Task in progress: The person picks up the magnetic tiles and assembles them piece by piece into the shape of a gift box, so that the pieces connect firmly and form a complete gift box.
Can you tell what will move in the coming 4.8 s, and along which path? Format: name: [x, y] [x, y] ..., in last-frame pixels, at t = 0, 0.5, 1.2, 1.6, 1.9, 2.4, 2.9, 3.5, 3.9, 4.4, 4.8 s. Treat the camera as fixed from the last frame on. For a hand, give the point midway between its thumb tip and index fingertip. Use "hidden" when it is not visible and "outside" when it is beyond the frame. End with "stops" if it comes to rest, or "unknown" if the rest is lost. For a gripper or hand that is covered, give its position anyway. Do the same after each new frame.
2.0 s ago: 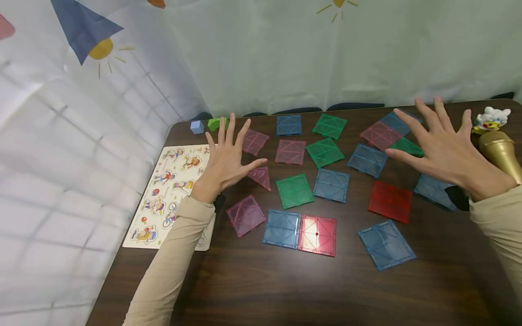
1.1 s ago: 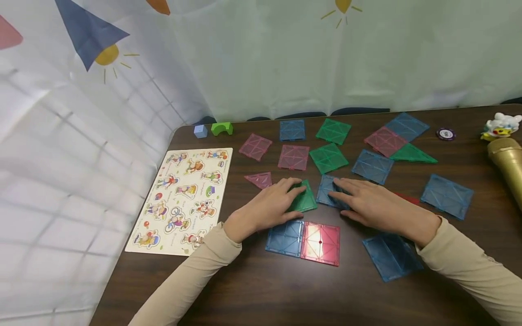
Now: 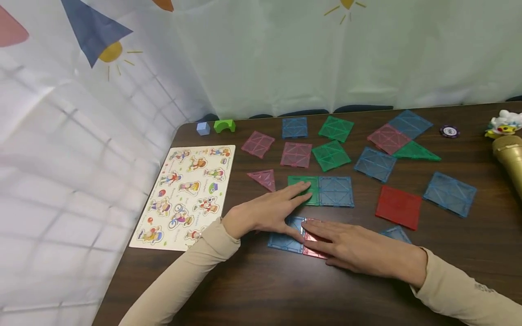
blue square magnetic tile: [286, 235] [304, 222] stops
red square magnetic tile: [316, 240] [336, 223] stops
red square magnetic tile: [399, 206] [399, 206] [392, 206] [378, 204] [369, 194] stops
blue square magnetic tile: [396, 235] [396, 235] [396, 235] [396, 235] [396, 235] [389, 252] [378, 230] stops
pink triangular magnetic tile: [264, 178] [264, 178] [264, 178] [264, 178] [264, 178] [264, 178] [264, 178] [264, 178] [260, 174] [258, 165] [257, 164]
right hand: [307, 254] [327, 238] [381, 207] [371, 215] [360, 203] [370, 238] [369, 242] [359, 229] stops

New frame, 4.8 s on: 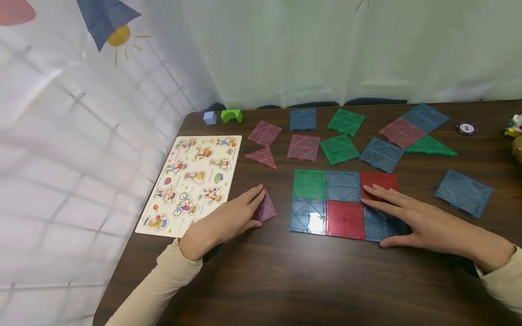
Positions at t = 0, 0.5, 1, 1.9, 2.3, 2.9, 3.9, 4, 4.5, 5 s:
pink square magnetic tile: [261, 207] [279, 184] [279, 183] [278, 185] [273, 181] stops
blue square magnetic tile: [464, 193] [464, 193] [464, 193] [409, 180] [286, 212] [269, 218] hidden hidden [275, 222] [275, 222]
pink square magnetic tile: [303, 147] [303, 147] [303, 147] [303, 147] [303, 147] [303, 147] [303, 147] [303, 147] [304, 148] [310, 157]
left hand: [255, 210] [278, 189] [280, 187] [280, 187] [275, 176] [275, 176] [292, 214] [292, 214] [296, 175] [307, 174]
right hand: [365, 227] [367, 226] [412, 194] [388, 181] [273, 217] [256, 222] [329, 178] [330, 174] [335, 174] [334, 184]

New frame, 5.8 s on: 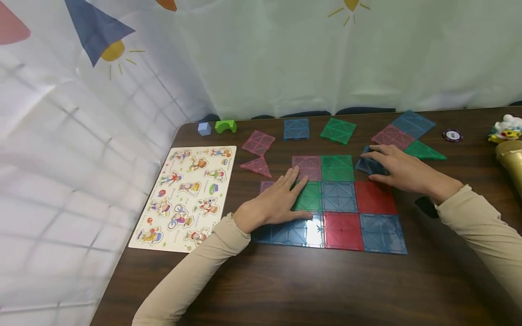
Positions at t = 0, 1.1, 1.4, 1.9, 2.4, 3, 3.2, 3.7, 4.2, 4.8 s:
blue square magnetic tile: [373, 161] [332, 237] [305, 280] [302, 268] stops
green square magnetic tile: [338, 130] [338, 130] [338, 130] [338, 130] [338, 130] [338, 130] [338, 130] [336, 134] [344, 169] [350, 275]
right hand: [361, 167] [313, 240] [288, 287] [284, 276] [303, 286] [357, 173] [365, 143] [332, 137] [340, 175] [338, 288]

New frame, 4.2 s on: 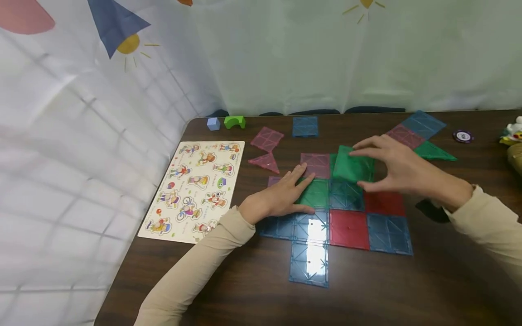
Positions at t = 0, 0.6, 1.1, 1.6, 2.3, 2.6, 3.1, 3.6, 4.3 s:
pink square magnetic tile: [275, 183] [275, 183] [275, 183] [275, 183] [284, 187] [287, 184] [293, 179] stops
blue square magnetic tile: [277, 227] [277, 227] [277, 227] [277, 227] [277, 219] [278, 217] [284, 216] [287, 215] [289, 214]
blue square magnetic tile: [309, 264] [309, 264] [309, 264] [309, 264] [309, 264] [309, 264] [309, 264] [310, 262] [310, 238]
green square magnetic tile: [354, 165] [358, 269] [354, 268] [353, 265] [353, 265] [353, 265] [353, 265] [341, 267] hidden
right hand: [349, 172] [344, 283] [335, 253] [346, 240] [344, 239] [344, 240] [321, 274] [313, 268] [319, 241]

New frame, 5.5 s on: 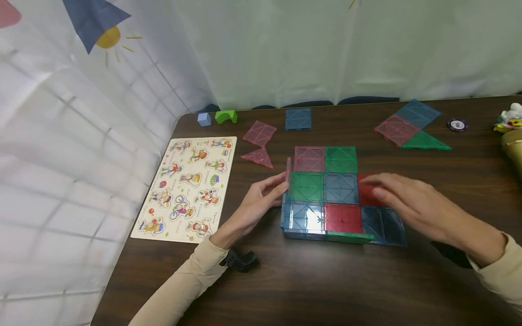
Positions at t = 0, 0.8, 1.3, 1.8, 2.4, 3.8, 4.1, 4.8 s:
red square magnetic tile: [371, 191] [371, 191] [371, 191] [378, 187] [377, 180] [363, 176] stops
blue square magnetic tile: [383, 225] [383, 225] [383, 225] [385, 223] [387, 217] [371, 212] stops
left hand: [280, 179] [276, 180] [281, 181] [280, 180] [280, 181] [280, 175] [279, 149] [277, 144]
right hand: [361, 190] [398, 171] [413, 157] [410, 161] [389, 169] [366, 161] [358, 139] [357, 137]

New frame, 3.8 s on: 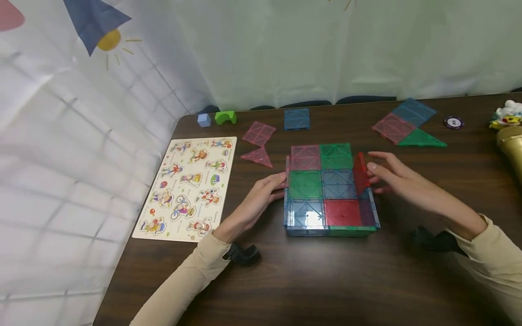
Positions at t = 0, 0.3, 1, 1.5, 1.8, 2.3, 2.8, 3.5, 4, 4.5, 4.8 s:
pink square magnetic tile: [259, 133] [259, 133] [259, 133] [259, 133] [259, 133] [259, 133] [259, 133] [264, 132] [268, 122] [302, 161] [305, 168]
left hand: [279, 173] [278, 149] [276, 143] [285, 151] [289, 152] [289, 154] [289, 153] [257, 129] [262, 119] [300, 163] [305, 169]
right hand: [364, 159] [356, 137] [355, 136] [346, 147] [341, 150] [338, 151] [338, 150] [354, 154] stops

